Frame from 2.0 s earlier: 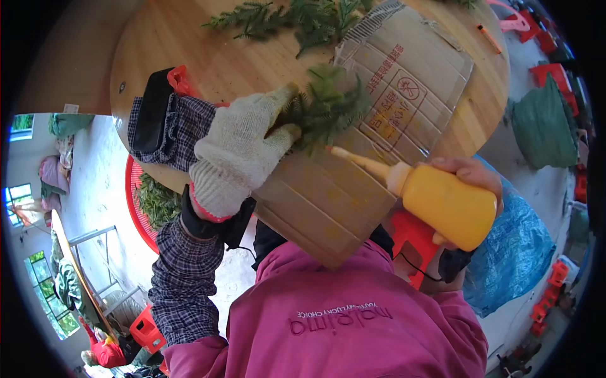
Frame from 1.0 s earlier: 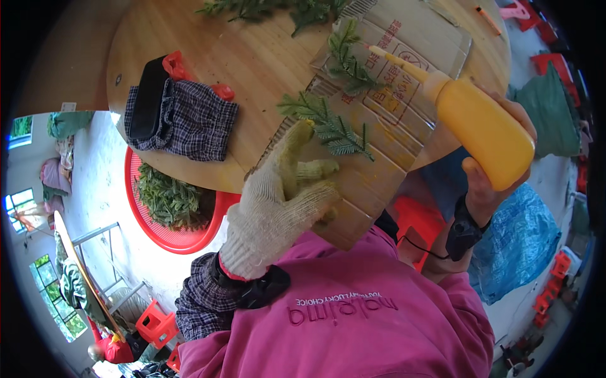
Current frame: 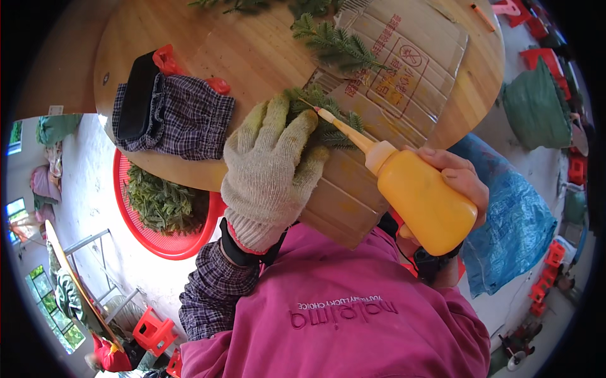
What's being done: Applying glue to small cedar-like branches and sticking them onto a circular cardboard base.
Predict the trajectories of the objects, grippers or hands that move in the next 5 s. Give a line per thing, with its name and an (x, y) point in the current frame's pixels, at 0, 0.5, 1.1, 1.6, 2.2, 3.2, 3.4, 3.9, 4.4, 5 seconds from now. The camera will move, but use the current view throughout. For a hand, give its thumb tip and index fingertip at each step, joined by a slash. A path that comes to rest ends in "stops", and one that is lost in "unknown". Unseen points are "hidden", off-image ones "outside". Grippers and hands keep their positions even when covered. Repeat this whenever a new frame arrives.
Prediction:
yellow glue squeeze bottle: (422, 198) (421, 201) (432, 232) (442, 243) (452, 248) (483, 193) (490, 202) (470, 221) (403, 233) (383, 226)
green cedar sprig: hidden hidden hidden hidden hidden (250, 9) (226, 29) (288, 134) (298, 129) (298, 129)
left hand: (313, 152)/(307, 114) (314, 152)/(306, 117) (312, 148)/(306, 116) (311, 146)/(304, 115) (308, 143)/(303, 114) (221, 22)/(214, 18) (212, 73)/(201, 61) (335, 194)/(318, 184) (283, 145)/(257, 111) (283, 144)/(261, 114)
right hand: (385, 228)/(447, 174) (387, 216)/(443, 178) (401, 221)/(455, 215) (412, 235)/(468, 229) (419, 253)/(474, 233) (446, 247)/(515, 169) (455, 258)/(521, 180) (427, 264)/(508, 200) (365, 269)/(432, 212) (360, 231)/(397, 207)

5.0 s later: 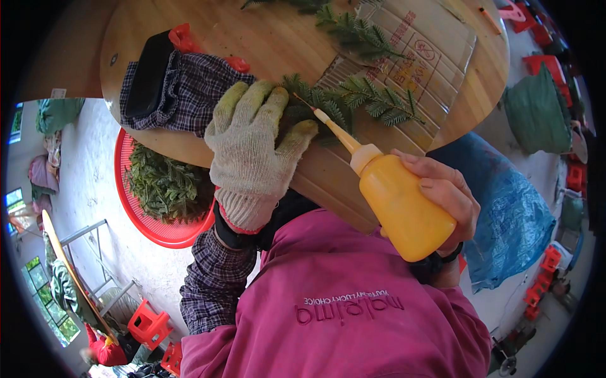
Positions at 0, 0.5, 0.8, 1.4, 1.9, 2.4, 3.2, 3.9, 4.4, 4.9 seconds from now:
yellow glue squeeze bottle: (403, 205) (426, 232) (433, 247) (455, 256) (488, 196) (492, 211) (410, 210) (372, 170) (372, 175) (383, 199)
green cedar sprig: hidden hidden hidden hidden outside (270, 74) (276, 105) (284, 91) stops
left hand: (300, 126)/(280, 95) (303, 126)/(280, 95) (296, 126)/(276, 95) (294, 123)/(276, 91) outside (260, 101)/(253, 86) (277, 124)/(255, 83) (289, 118)/(253, 70) stops
right hand: (380, 212)/(418, 185) (410, 226)/(444, 214) (422, 242)/(455, 233) (440, 251)/(475, 245) (443, 242)/(518, 168) (451, 263)/(530, 190) (361, 249)/(440, 176) (341, 195)/(392, 139) (353, 190)/(382, 145) (363, 215)/(399, 178)

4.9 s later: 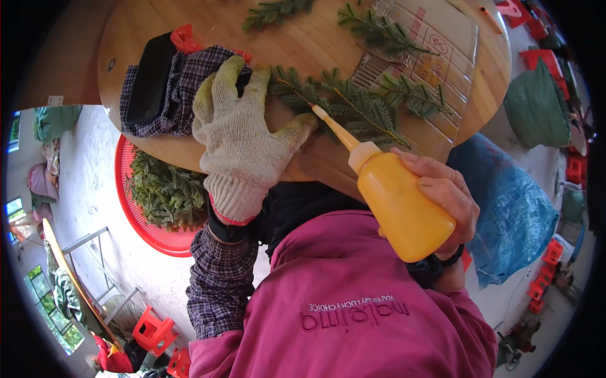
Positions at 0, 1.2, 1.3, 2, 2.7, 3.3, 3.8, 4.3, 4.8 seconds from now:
yellow glue squeeze bottle: (403, 203) (415, 236) (415, 237) (468, 261) (487, 62) (410, 22) (386, 25) (416, 31) (439, 36)
green cedar sprig: (275, 11) (275, 11) (275, 11) (275, 11) (286, 22) (296, 21) stops
left hand: (299, 120)/(260, 71) (300, 118)/(259, 69) (300, 117)/(259, 69) (288, 108)/(252, 65) (252, 18)/outside (263, 55)/(269, 28) stops
right hand: (382, 219)/(419, 182) (398, 232)/(434, 217) (398, 233)/(434, 220) (436, 267)/(491, 234) (466, 94)/(494, 27) (396, 62)/outside (375, 58)/outside (406, 65)/outside (429, 66)/(437, 5)

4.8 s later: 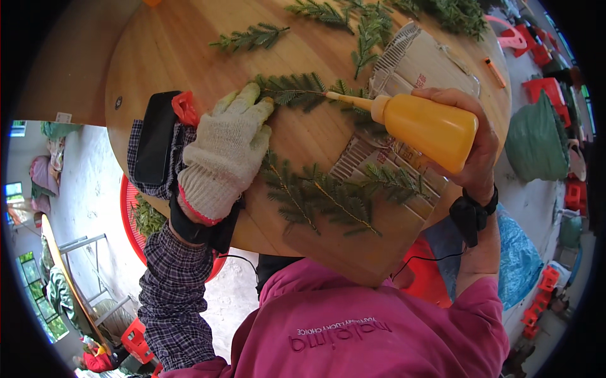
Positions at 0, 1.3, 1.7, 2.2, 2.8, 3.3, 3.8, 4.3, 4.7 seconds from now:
yellow glue squeeze bottle: (428, 130) (510, 151) (500, 163) (482, 158) (487, 135) (538, 179) (527, 204) (516, 234) (518, 231)
green cedar sprig: (391, 182) (391, 182) (391, 182) (407, 192) (393, 165) (112, 207) hidden hidden hidden
green cedar sprig: (360, 113) (360, 113) (360, 113) (388, 128) (387, 137) (111, 193) hidden hidden hidden
green cedar sprig: (341, 199) (341, 199) (341, 199) (394, 216) (391, 181) (114, 209) hidden hidden hidden
green cedar sprig: (289, 191) (289, 191) (288, 189) (359, 208) (327, 192) (303, 180) (303, 180) (245, 123) (155, 278)
green cedar sprig: (294, 91) (294, 91) (269, 142) (375, 194) (378, 154) (111, 209) hidden hidden hidden
left hand: (261, 129)/(266, 100) (267, 160)/(279, 94) (258, 180)/(280, 119) (363, 192)/(394, 173) (377, 153)/(389, 130) (126, 216)/(120, 201) (145, 229)/(122, 196) (237, 181)/(245, 155) (151, 293)/(164, 290)
right hand: (413, 161)/(434, 93) (497, 190)/(515, 127) (502, 185)/(509, 144) (488, 177)/(490, 147) (497, 156)/(492, 124) (542, 213)/(536, 153) (528, 236)/(531, 175) (515, 265)/(527, 208) (515, 265)/(523, 204)

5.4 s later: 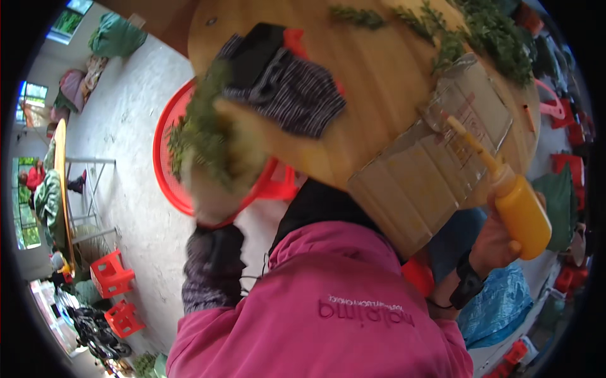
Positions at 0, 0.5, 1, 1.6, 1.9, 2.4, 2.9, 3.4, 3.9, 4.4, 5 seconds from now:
yellow glue squeeze bottle: (520, 214) (512, 196) (513, 206) (512, 200) (479, 194) (453, 178) (448, 181) (449, 199) (455, 217) (464, 234) (480, 244)
green cedar sprig: (358, 16) (358, 16) (376, 41) (396, 114) stops
left hand: (186, 130)/(215, 112) (310, 31)/(307, 9) (353, 39)/(356, 32) (354, 126)/(370, 101) (361, 137)/(371, 112) (364, 141)/(376, 115) (365, 141)/(375, 116) (367, 140)/(374, 117) (367, 136)/(373, 114) unknown
right hand: (518, 248)/(540, 195) (512, 222)/(527, 183) (503, 246)/(526, 191) (510, 219)/(531, 183) (461, 230)/(499, 176) (421, 201)/(471, 161) (418, 200)/(465, 162) (420, 215)/(465, 182) (425, 229)/(470, 201) (435, 243)/(481, 218) (452, 257)/(496, 231)

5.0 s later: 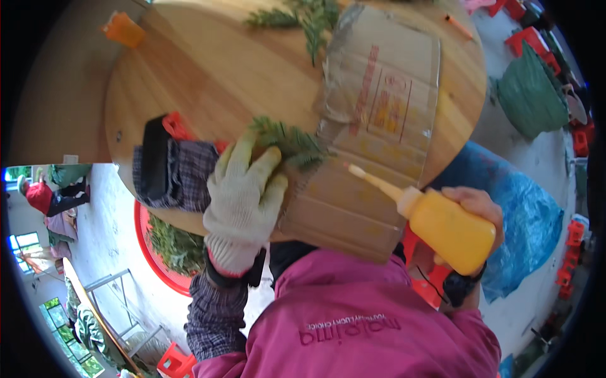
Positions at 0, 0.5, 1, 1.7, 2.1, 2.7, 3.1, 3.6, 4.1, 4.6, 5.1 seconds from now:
yellow glue squeeze bottle: (450, 230) (461, 197) (436, 199) (504, 197) (461, 130) (349, 98) (346, 97) (320, 100) (318, 108) (325, 111) (335, 106)
green cedar sprig: (273, 18) (276, 28) (211, 74) (250, 92) (267, 93) (259, 92) (256, 90) (256, 89) (257, 90) (269, 95) (262, 92)
left hand: (268, 175)/(265, 147) (255, 28)/(253, 12) (188, 88)/(182, 81) (218, 91)/(223, 63) (247, 115)/(253, 83) (245, 124)/(248, 97) (245, 131)/(250, 103) (246, 129)/(252, 104) (247, 130)/(251, 107) (241, 118)/(254, 75) (242, 123)/(253, 91)
right hand: (420, 258)/(465, 205) (428, 246)/(473, 172) (418, 242)/(463, 173) (500, 237)/(521, 172) (471, 195)/(472, 94) (334, 134)/(355, 64) (331, 133)/(345, 61) (311, 133)/(316, 65) (312, 139)/(314, 74) (316, 144)/(320, 79) (320, 138)/(334, 72)

